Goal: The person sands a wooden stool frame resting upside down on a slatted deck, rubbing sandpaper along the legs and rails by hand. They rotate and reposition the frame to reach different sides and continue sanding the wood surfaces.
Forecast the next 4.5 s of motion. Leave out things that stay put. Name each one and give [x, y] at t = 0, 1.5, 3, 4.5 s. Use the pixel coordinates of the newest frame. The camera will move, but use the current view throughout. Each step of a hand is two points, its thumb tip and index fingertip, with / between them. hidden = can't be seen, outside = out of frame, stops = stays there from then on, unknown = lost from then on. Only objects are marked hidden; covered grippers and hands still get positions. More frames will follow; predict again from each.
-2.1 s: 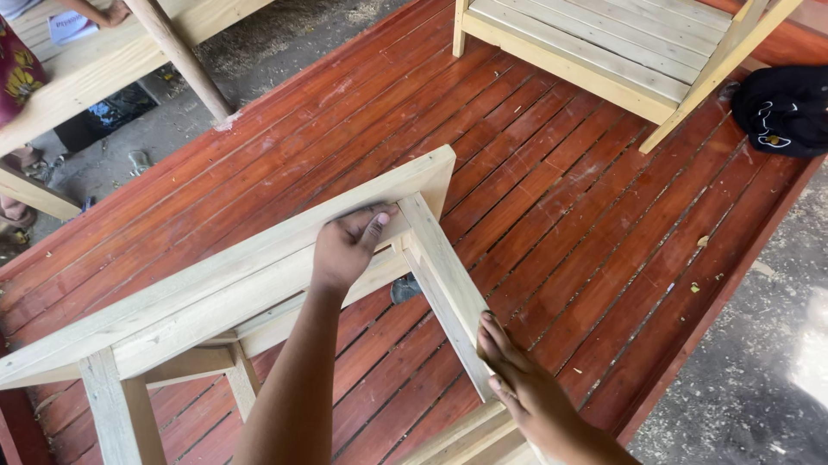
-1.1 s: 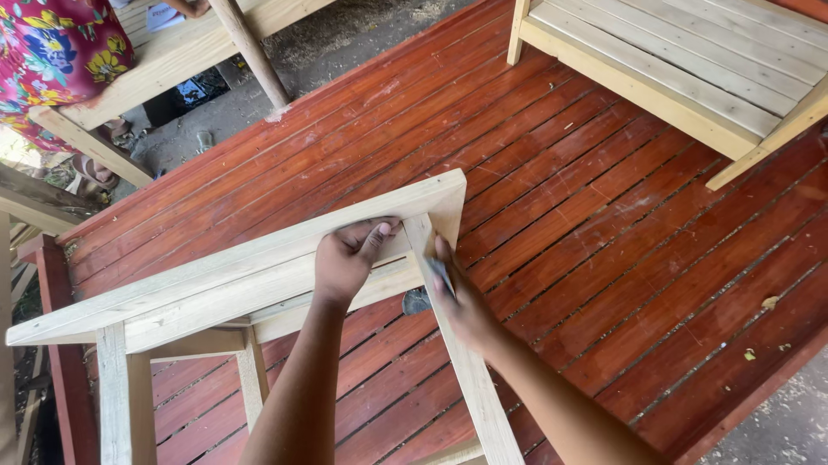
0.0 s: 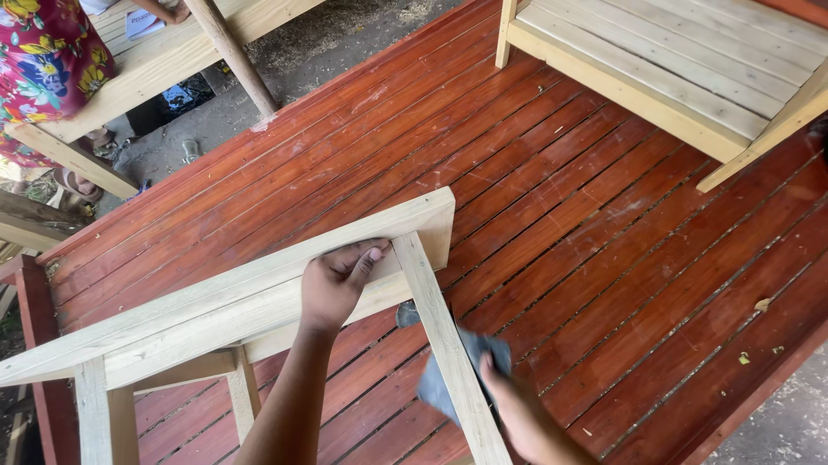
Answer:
dark sandpaper sheet: [466, 371] [459, 370] [448, 298] [422, 290]
left hand: [378, 254]/[382, 247] [378, 252]/[380, 244] [386, 251]/[386, 240] [429, 290]/[439, 276]
right hand: [490, 359]/[471, 361] [475, 329]/[450, 339] [465, 287]/[430, 317] [457, 343]/[453, 298]

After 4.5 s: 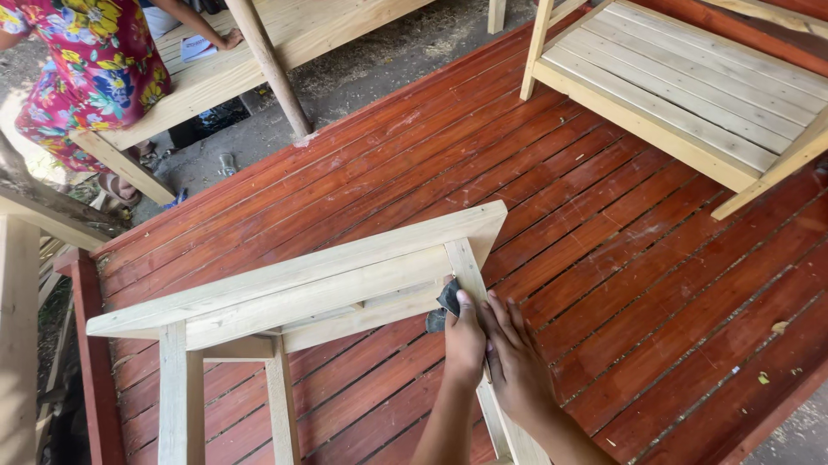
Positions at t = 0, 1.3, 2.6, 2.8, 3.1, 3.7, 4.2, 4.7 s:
dark sandpaper sheet: [452, 297] [446, 296] [464, 368] [456, 342] [455, 344] [455, 352] [473, 404] [462, 317]
left hand: [459, 296]/[467, 286] [446, 295]/[468, 290] [457, 347]/[482, 344] [456, 337]/[481, 334] [454, 334]/[484, 335] [456, 347]/[479, 344] [475, 391]/[488, 373] [479, 315]/[457, 291]
right hand: [489, 344]/[487, 302] [488, 339]/[483, 299] [503, 390]/[497, 346] [507, 404]/[505, 359] [506, 400]/[503, 356] [500, 394]/[499, 350] [506, 405]/[504, 361] [520, 417]/[514, 372]

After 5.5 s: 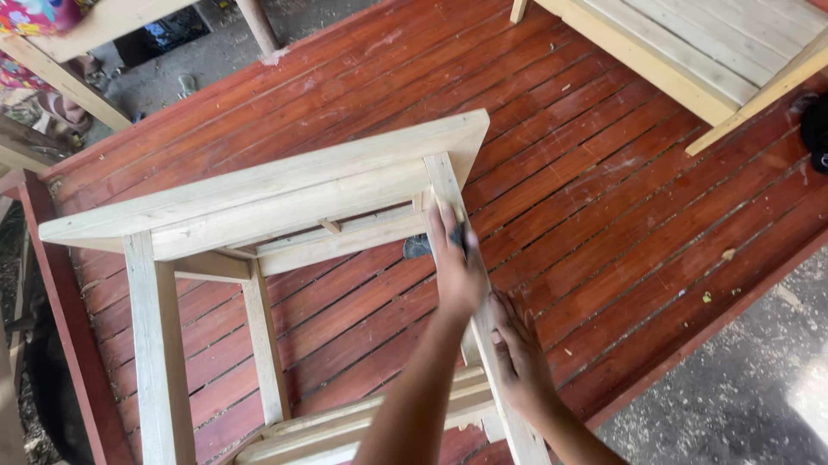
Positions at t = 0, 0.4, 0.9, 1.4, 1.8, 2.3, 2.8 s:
dark sandpaper sheet: [454, 232] [471, 268] [464, 238] [466, 264] [485, 333] [490, 344] [490, 341]
left hand: [471, 233]/[446, 200] [484, 267]/[460, 233] [478, 242]/[456, 209] [478, 264]/[456, 232] [506, 331]/[476, 290] [509, 349]/[485, 301] [511, 354]/[505, 311]
right hand: [496, 333]/[495, 295] [498, 334]/[499, 294] [501, 332]/[500, 295] [508, 329]/[510, 293] [514, 335]/[517, 298] [509, 370]/[512, 346] [508, 370]/[509, 350]

